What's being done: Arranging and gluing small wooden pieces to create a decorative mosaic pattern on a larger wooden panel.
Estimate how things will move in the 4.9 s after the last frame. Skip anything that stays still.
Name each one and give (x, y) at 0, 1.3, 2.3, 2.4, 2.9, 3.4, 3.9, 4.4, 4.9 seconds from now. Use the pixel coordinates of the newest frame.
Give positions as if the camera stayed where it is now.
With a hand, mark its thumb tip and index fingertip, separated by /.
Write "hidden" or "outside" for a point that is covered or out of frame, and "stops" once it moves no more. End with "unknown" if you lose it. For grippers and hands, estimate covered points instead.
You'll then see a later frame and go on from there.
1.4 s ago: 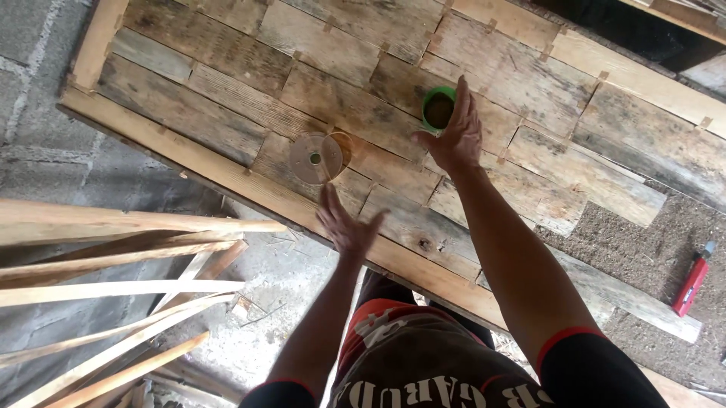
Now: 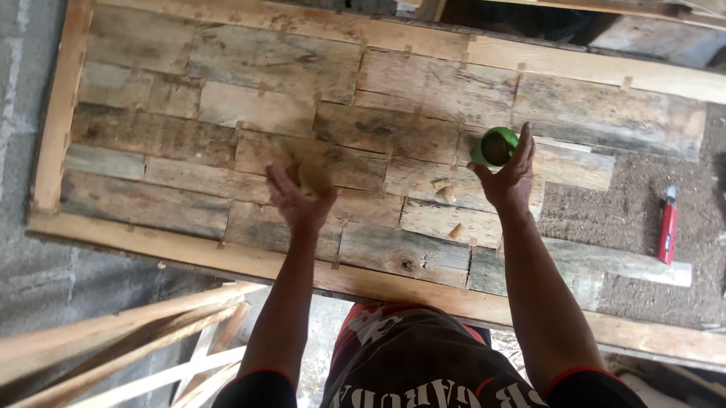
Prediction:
red utility knife: (668, 228) (671, 214) (582, 183) (527, 182) (292, 222) (187, 216) (128, 229) (104, 190) (27, 207)
roll of brown tape: (311, 176) (381, 124) (381, 124) (381, 124) (381, 124) (381, 124) (381, 124) hidden hidden
green plastic cup: (495, 147) (465, 127) (465, 127) (465, 127) (465, 127) hidden hidden hidden hidden
left hand: (334, 187)/(267, 162) (399, 259)/(358, 231) (342, 374)/(357, 371) (330, 379)/(345, 375) outside/(293, 395) (225, 373)/(210, 379) outside (81, 264)/(58, 261) (113, 254)/(74, 235)
right hand: (469, 166)/(530, 125) (642, 228)/(671, 228) (582, 170)/(574, 170) (523, 165)/(521, 170) (305, 208)/(305, 206) (211, 207)/(215, 204) (157, 219)/(164, 216) (133, 185)/(144, 185) (67, 202)/(73, 202)

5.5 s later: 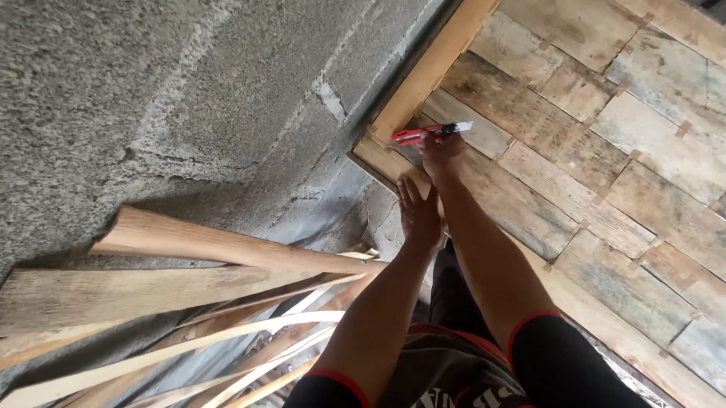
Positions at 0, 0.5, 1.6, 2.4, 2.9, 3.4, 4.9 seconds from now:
red utility knife: (430, 133) (423, 133) (422, 122) (418, 110) (404, 108) (397, 111) (448, 99)
left hand: (450, 219)/(433, 176) (455, 221)/(435, 175) (461, 212)/(436, 168) (460, 214)/(436, 168) (457, 209)/(434, 165) (460, 213)/(433, 166) (434, 204)/(432, 166)
right hand: (423, 131)/(428, 130) (417, 135)/(420, 135) (419, 121)/(422, 122) (411, 109)/(415, 110) (396, 108)/(399, 110) (392, 115)/(401, 120) (445, 98)/(454, 105)

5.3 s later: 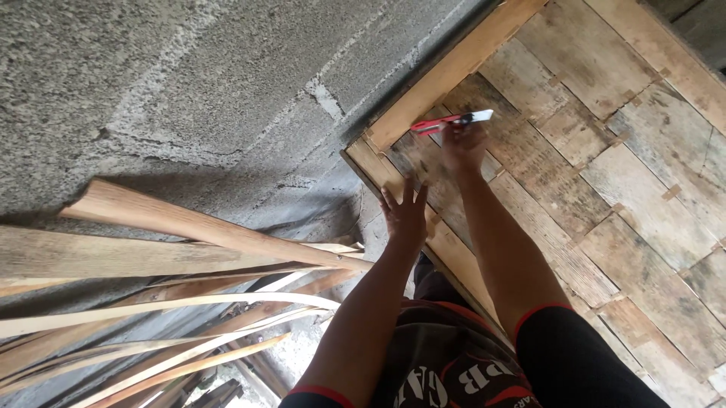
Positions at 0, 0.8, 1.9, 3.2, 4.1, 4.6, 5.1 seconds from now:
red utility knife: (450, 121) (453, 109) (480, 99) (482, 101) (526, 63) (516, 65) (533, 59)
right hand: (454, 123)/(457, 128) (447, 112)/(461, 115) (469, 101)/(477, 106) (473, 101)/(479, 106) (521, 60)/(530, 67) (510, 66)/(524, 70) (520, 61)/(531, 66)

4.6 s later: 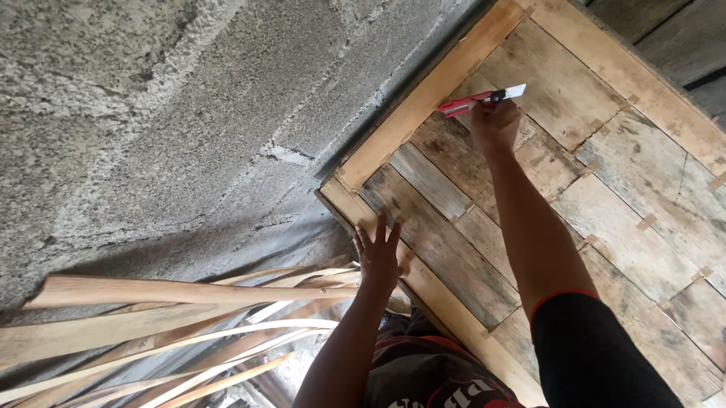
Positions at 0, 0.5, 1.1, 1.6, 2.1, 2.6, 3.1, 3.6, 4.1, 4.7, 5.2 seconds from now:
red utility knife: (481, 101) (496, 95) (509, 62) (508, 67) (520, 63) (506, 73) (544, 64) (539, 39) (556, 18) (551, 3) (571, 115)
left hand: (399, 269)/(399, 221) (401, 272)/(398, 220) (433, 252)/(421, 204) (432, 254)/(419, 205) (432, 254)/(418, 205) (430, 254)/(417, 207) (428, 254)/(418, 206) (429, 253)/(418, 208) (429, 255)/(416, 208) stops
right hand: (475, 102)/(490, 105) (484, 97)/(496, 101) (503, 64)/(522, 68) (502, 66)/(516, 70) (510, 64)/(520, 68) (503, 71)/(512, 75) (539, 61)/(542, 68) (539, 36)/(543, 43) (553, 15)/(564, 22) (544, 5)/(561, 12) (562, 118)/(569, 129)

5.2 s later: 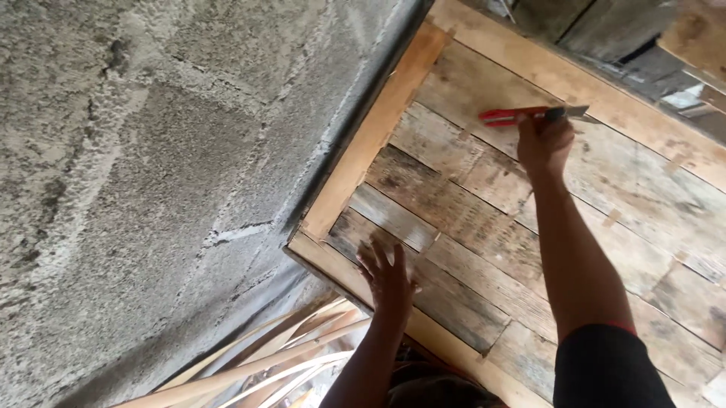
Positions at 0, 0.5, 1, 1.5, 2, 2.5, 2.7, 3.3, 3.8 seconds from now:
red utility knife: (530, 116) (509, 126) (508, 128) (505, 126) (487, 132) (481, 148) (475, 168) (470, 185) (476, 184)
right hand: (522, 120)/(532, 129) (497, 132)/(505, 137) (496, 132)/(505, 138) (496, 132)/(501, 136) (483, 134)/(493, 141) (477, 153)/(485, 152) (478, 166)/(487, 172) (460, 189)/(469, 194) (465, 188)/(473, 195)

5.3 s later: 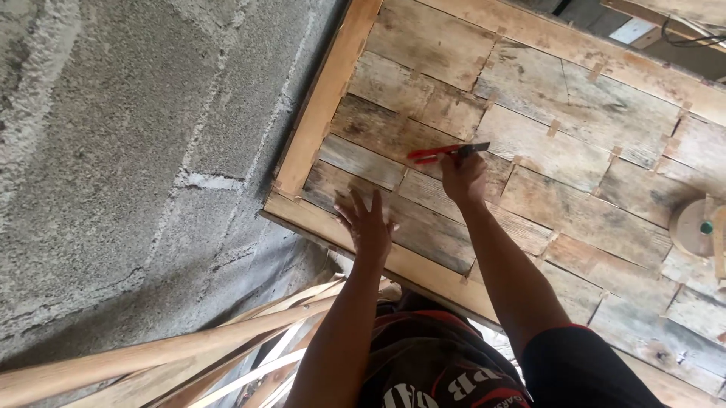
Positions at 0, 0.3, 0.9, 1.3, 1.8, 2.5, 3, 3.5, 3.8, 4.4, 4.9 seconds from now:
red utility knife: (447, 152) (445, 156) (440, 163) (439, 162) (442, 160) (444, 165) (434, 180) (436, 183) (424, 197) (405, 219) (463, 225)
left hand: (395, 222)/(375, 187) (397, 224)/(379, 188) (399, 228)/(381, 191) (398, 228)/(382, 192) (397, 228)/(379, 192) (396, 229)/(379, 196) (399, 248)/(385, 216) (417, 280)/(401, 247) (423, 293)/(409, 257) stops
right hand: (440, 156)/(448, 163) (443, 157)/(448, 161) (439, 164)/(447, 168) (433, 167)/(442, 171) (435, 163)/(441, 167) (438, 168)/(447, 171) (431, 180)/(438, 185) (427, 189)/(438, 193) (421, 199)/(433, 204) (408, 216)/(416, 223) (457, 227)/(467, 234)

